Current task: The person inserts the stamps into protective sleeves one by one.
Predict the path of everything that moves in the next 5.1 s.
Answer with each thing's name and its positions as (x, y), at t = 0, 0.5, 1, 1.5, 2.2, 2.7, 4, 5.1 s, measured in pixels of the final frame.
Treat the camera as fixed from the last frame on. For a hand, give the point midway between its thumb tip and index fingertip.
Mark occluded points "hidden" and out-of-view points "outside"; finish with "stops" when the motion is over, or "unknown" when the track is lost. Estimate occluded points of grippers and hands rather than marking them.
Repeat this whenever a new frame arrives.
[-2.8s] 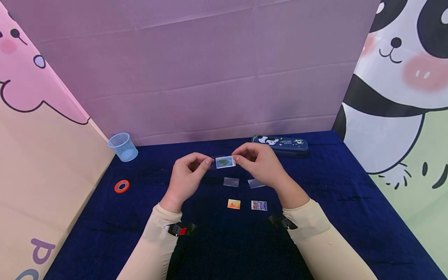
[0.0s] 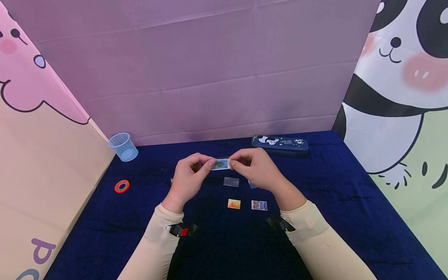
blue-green stamp: (221, 164) (222, 163) (222, 163) (221, 163) (221, 164) (221, 163) (216, 162) (204, 169)
clear plastic sleeve: (221, 164) (222, 163) (221, 163) (221, 163) (221, 164) (221, 163) (216, 162) (204, 169)
left hand: (224, 161) (223, 161) (223, 162) (222, 161) (223, 162) (223, 161) (219, 161) (209, 167)
right hand: (238, 162) (240, 161) (240, 161) (240, 161) (240, 161) (240, 159) (240, 163) (241, 181)

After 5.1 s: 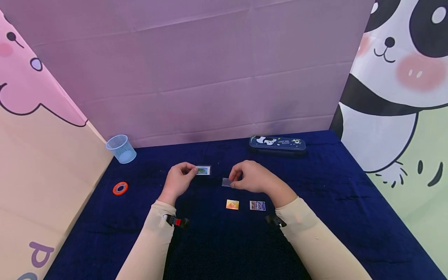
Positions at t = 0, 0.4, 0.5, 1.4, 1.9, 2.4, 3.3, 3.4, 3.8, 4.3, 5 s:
blue-green stamp: (202, 170) (203, 175) (203, 176) (204, 180) stops
clear plastic sleeve: (202, 170) (203, 175) (203, 176) (204, 180) stops
orange-yellow stamp: (232, 205) (232, 205) (232, 205) (232, 205) (233, 204) (234, 202) (234, 202) (234, 202) (234, 202) (233, 196) (238, 181)
left hand: (207, 168) (207, 173) (207, 174) (209, 178) (209, 179) (209, 178) (209, 172) stops
right hand: (239, 182) (240, 188) (241, 190) (242, 197) (244, 199) (244, 198) (243, 198) (243, 198) (244, 199) (245, 193) (248, 179)

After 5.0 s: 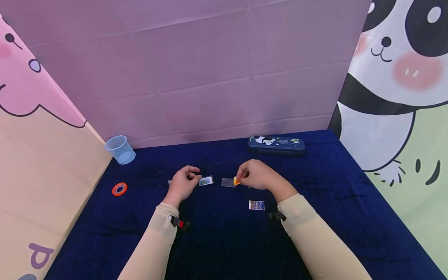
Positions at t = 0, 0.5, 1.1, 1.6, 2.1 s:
orange-yellow stamp: (237, 180) (239, 170) (242, 160) (245, 155) (250, 153)
left hand: (210, 172) (214, 173) (222, 177) (231, 178) (237, 179)
right hand: (247, 179) (249, 170) (251, 158) (255, 153) (259, 151)

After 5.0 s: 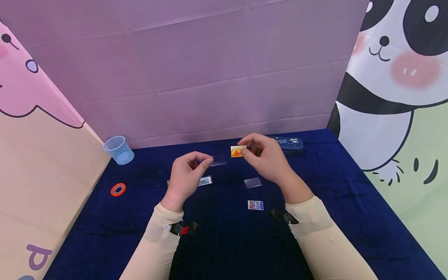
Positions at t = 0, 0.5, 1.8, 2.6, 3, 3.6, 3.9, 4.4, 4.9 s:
orange-yellow stamp: (238, 152) (236, 152) (232, 156) (230, 160) (230, 160) (229, 161) (229, 161) (228, 162) (225, 159)
right hand: (248, 148) (247, 149) (244, 154) stops

